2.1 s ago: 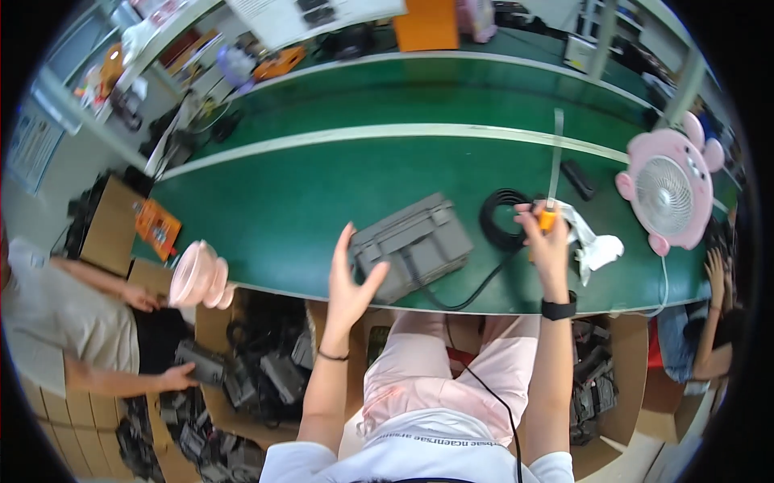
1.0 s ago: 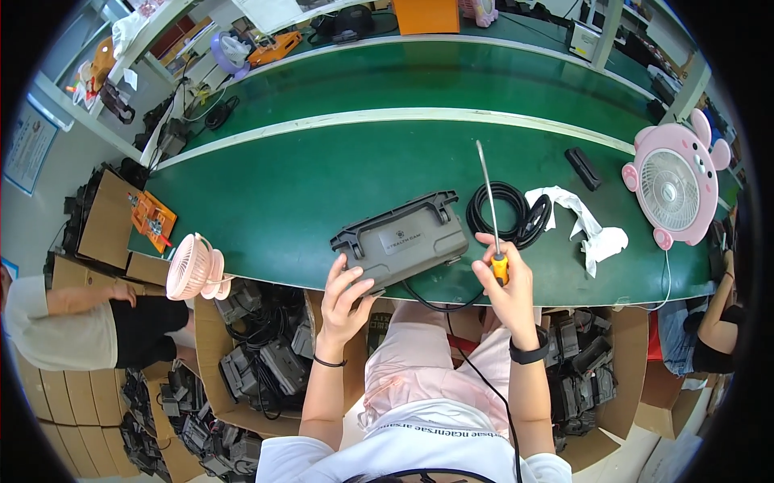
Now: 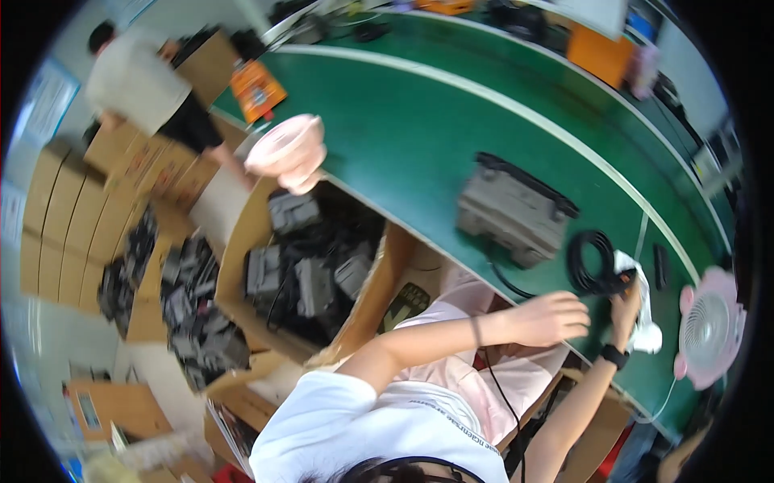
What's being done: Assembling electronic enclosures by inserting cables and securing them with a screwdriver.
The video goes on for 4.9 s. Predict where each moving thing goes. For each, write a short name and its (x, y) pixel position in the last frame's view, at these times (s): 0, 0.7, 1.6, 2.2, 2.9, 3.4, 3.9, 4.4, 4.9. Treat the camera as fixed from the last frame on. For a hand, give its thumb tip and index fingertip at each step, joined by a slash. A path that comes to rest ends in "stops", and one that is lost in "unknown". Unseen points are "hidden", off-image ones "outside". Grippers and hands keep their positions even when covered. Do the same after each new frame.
yellow-handled screwdriver: (629, 275) (623, 345) (606, 356) (601, 361) (601, 371) (586, 352) (581, 239) (539, 280) (587, 292)
gray plastic enclosure: (514, 211) (514, 211) (514, 211) (514, 211) (514, 211) (514, 211) (514, 211) (475, 242) (418, 278)
coiled black cable: (595, 262) (575, 286) (577, 292) (580, 299) (586, 307) (526, 305) (416, 283) (451, 304) hidden
left hand: (567, 335)/(583, 329) (583, 326)/(584, 318) (577, 331)/(579, 323) (575, 334)/(578, 323) (567, 329)/(588, 325) (500, 309)/(483, 265) (416, 275)/(381, 238) (438, 249)/(433, 229) (368, 258)/(392, 247)
right hand: (614, 288)/(631, 268) (603, 335)/(611, 342) (593, 334)/(598, 348) (584, 332)/(591, 353) (582, 347)/(596, 360) (575, 334)/(580, 344) (560, 229)/(570, 233) (491, 291)/(529, 280) (572, 282)/(576, 282)

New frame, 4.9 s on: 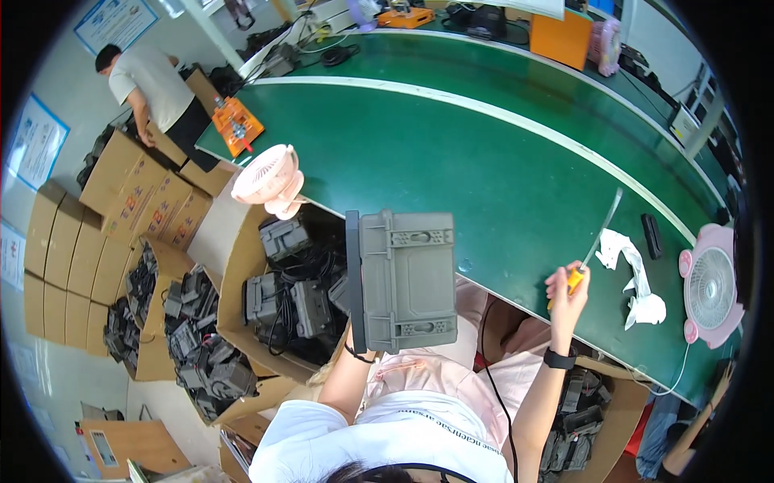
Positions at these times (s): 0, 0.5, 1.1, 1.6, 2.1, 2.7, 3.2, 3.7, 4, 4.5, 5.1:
yellow-handled screwdriver: (578, 274) (584, 276) (587, 271) (591, 273) (591, 274) (588, 273) (590, 273) (589, 276) (590, 278) (589, 278) (601, 283)
gray plastic enclosure: (403, 281) (403, 287) (372, 295) (281, 307) (320, 329) (314, 327) stops
coiled black cable: hidden hidden hidden (242, 326) (293, 325) (286, 317) (264, 324) hidden hidden hidden hidden
left hand: (355, 269)/(378, 257) (342, 272)/(364, 258) (312, 285)/(332, 272) (293, 305)/(258, 294) (329, 347)/(332, 322) (319, 315)/(312, 296) (396, 322)/(402, 277) (449, 405)/(430, 395) (449, 392)/(446, 377) (503, 402)/(502, 401) (319, 269)/(322, 263)
right hand: (561, 267)/(566, 266) (569, 268)/(573, 267) (570, 264)/(574, 263) (574, 267)/(578, 265) (576, 267)/(579, 264) (573, 265)/(577, 262) (576, 268)/(579, 265) (574, 264)/(580, 262) (573, 269)/(578, 266) (574, 271)/(578, 269) (585, 277)/(590, 274)

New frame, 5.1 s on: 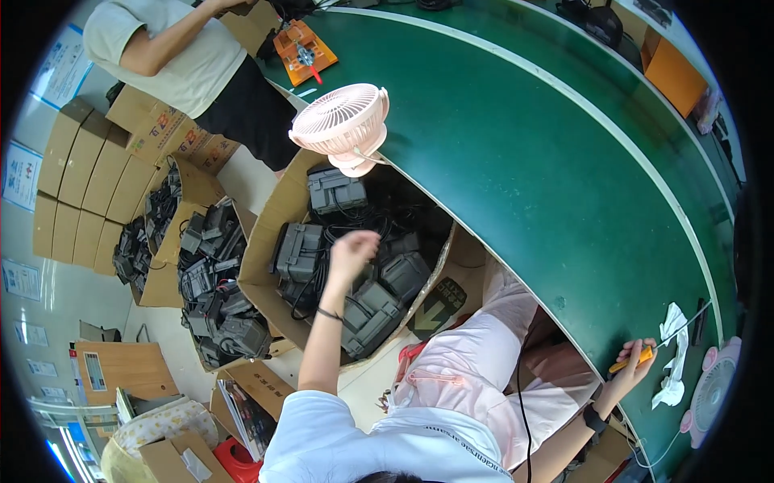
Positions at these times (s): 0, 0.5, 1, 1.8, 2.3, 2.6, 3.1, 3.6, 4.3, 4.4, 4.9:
yellow-handled screwdriver: (649, 351) (649, 355) (650, 348) (650, 348) (650, 347) (650, 347) (513, 347) (489, 362) (504, 352) (501, 347) (547, 354)
gray plastic enclosure: (336, 191) (342, 198) (284, 257) (291, 305) stops
coiled black cable: hidden hidden (372, 235) (378, 236) (396, 259) (398, 273) (439, 341) (452, 354) (447, 322) (444, 319) (329, 277)
left hand: (373, 241)/(377, 235) (325, 192)/(334, 198) (253, 260)/(250, 271) (361, 214)/(358, 226) (410, 263)/(403, 235) (411, 288)/(413, 252) (435, 356)/(450, 328) (453, 369)/(450, 353) (463, 348)/(460, 335) (461, 344)/(460, 332) (347, 247)/(338, 238)
right hand: (639, 340)/(644, 338) (641, 344)/(645, 342) (641, 338)/(644, 335) (641, 336)/(644, 334) (640, 337)/(643, 335) (640, 335)/(643, 333) (474, 358)/(501, 347) (463, 364)/(477, 356) (474, 346)/(493, 348) (473, 341)/(492, 343) (532, 353)/(544, 349)

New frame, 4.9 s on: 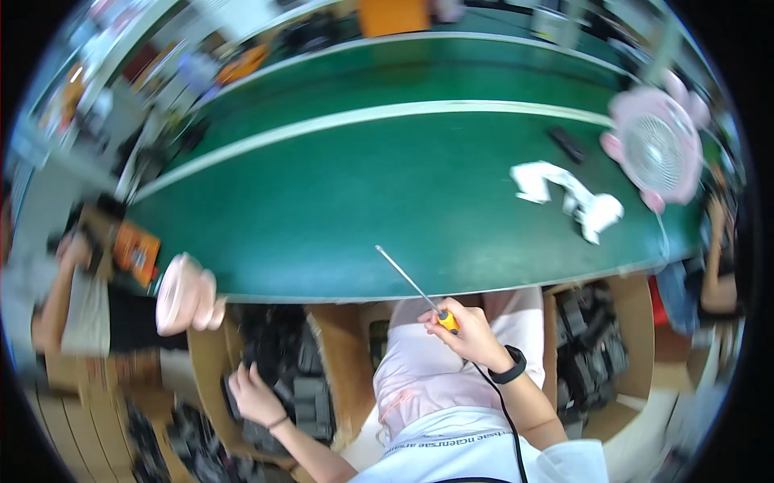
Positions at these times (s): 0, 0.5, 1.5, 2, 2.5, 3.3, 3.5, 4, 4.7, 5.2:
yellow-handled screwdriver: (444, 316) (587, 352) (575, 433) (627, 426) (624, 407) (615, 372) (612, 363) (658, 261) (561, 241) (496, 245)
gray plastic enclosure: hidden (581, 425) (587, 415) (612, 392) (670, 365) (549, 283) (545, 289) (444, 265) (424, 246) (424, 247)
loosely bundled black cable: hidden hidden hidden hidden hidden hidden (597, 361) (625, 206) (507, 178) (507, 178)
red wire with white connector: hidden hidden hidden (569, 410) (602, 412) (497, 359) (468, 350) (391, 317) (347, 306) (375, 281)
left hand: (252, 365)/(243, 363) (402, 297)/(402, 277) (424, 281)/(427, 253) (420, 280)/(432, 252) (515, 346)/(520, 288) (525, 363)/(523, 309) (498, 356)/(489, 300) (413, 317)/(405, 280) (342, 274)/(349, 255) (374, 287)/(351, 260)
right hand: (430, 327)/(437, 316) (585, 336)/(577, 343) (563, 428)/(580, 422) (624, 416)/(625, 419) (672, 423)/(675, 396) (562, 346)/(568, 343) (610, 347)/(607, 355) (627, 220)/(661, 240) (532, 253)/(535, 243) (471, 253)/(484, 250)

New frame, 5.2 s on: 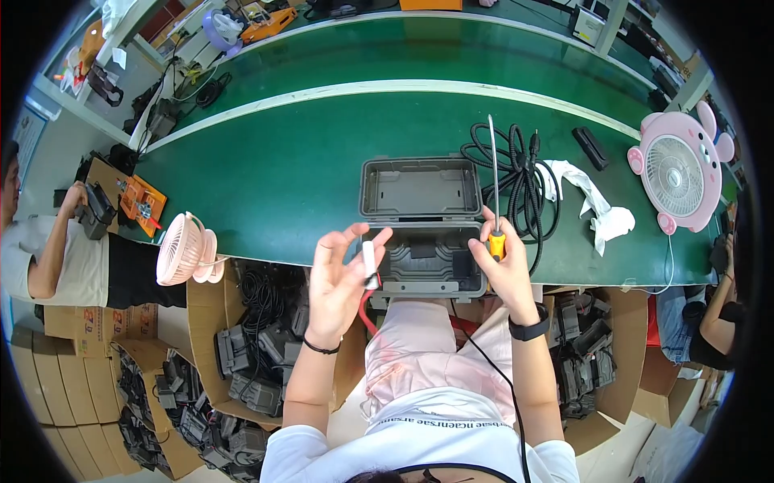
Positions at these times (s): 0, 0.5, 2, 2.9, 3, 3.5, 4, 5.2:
yellow-handled screwdriver: (497, 238) (496, 238) (521, 224) (472, 210) (471, 206) (473, 247) (478, 232) (459, 172)
gray plastic enclosure: (423, 229) (422, 226) (415, 240) (386, 225) (387, 222) (394, 219) (394, 218) (399, 200)
red wire with white connector: (369, 260) (408, 259) (398, 267) hidden hidden hidden hidden hidden
left hand: (366, 266)/(346, 236) (396, 245)/(386, 246) (368, 282)/(343, 273) (366, 262)/(330, 237) (371, 261)/(333, 242) (383, 256)/(349, 243) (380, 253)/(346, 238) (386, 210)/(382, 167)
right hand: (471, 242)/(484, 240) (470, 241)/(482, 240) (506, 243)/(509, 221) (444, 223)/(467, 215) (442, 213)/(465, 209) (440, 250)/(460, 231) (440, 240)/(450, 214) (423, 175)/(437, 156)

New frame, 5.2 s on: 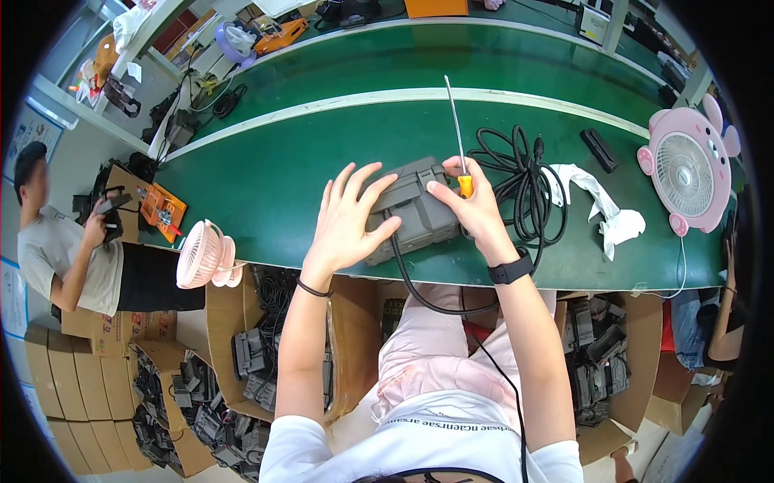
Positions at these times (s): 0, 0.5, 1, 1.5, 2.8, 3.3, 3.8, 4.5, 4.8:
yellow-handled screwdriver: (466, 180) (494, 259) (470, 289) (464, 287) (445, 298) (442, 298) (461, 317) (559, 232) (541, 222)
gray plastic enclosure: (408, 209) (406, 210) (413, 209) (413, 210) (415, 207) (412, 207) (408, 211) (406, 262) (405, 248)
left hand: (395, 218)/(390, 177) (407, 199)/(390, 171) (383, 179)/(389, 173) (379, 179)/(388, 172) (375, 185)/(384, 176) (372, 186)/(380, 177) (386, 203)/(372, 181) (414, 295)/(425, 295) (418, 285)/(421, 275)
right hand: (429, 184)/(444, 165) (483, 271)/(500, 215) (483, 320)/(468, 287) (475, 317)/(457, 299) (455, 331)/(447, 324) (450, 330)/(446, 329) (457, 339)/(458, 308) (546, 239)/(561, 216) (524, 225)/(538, 212)

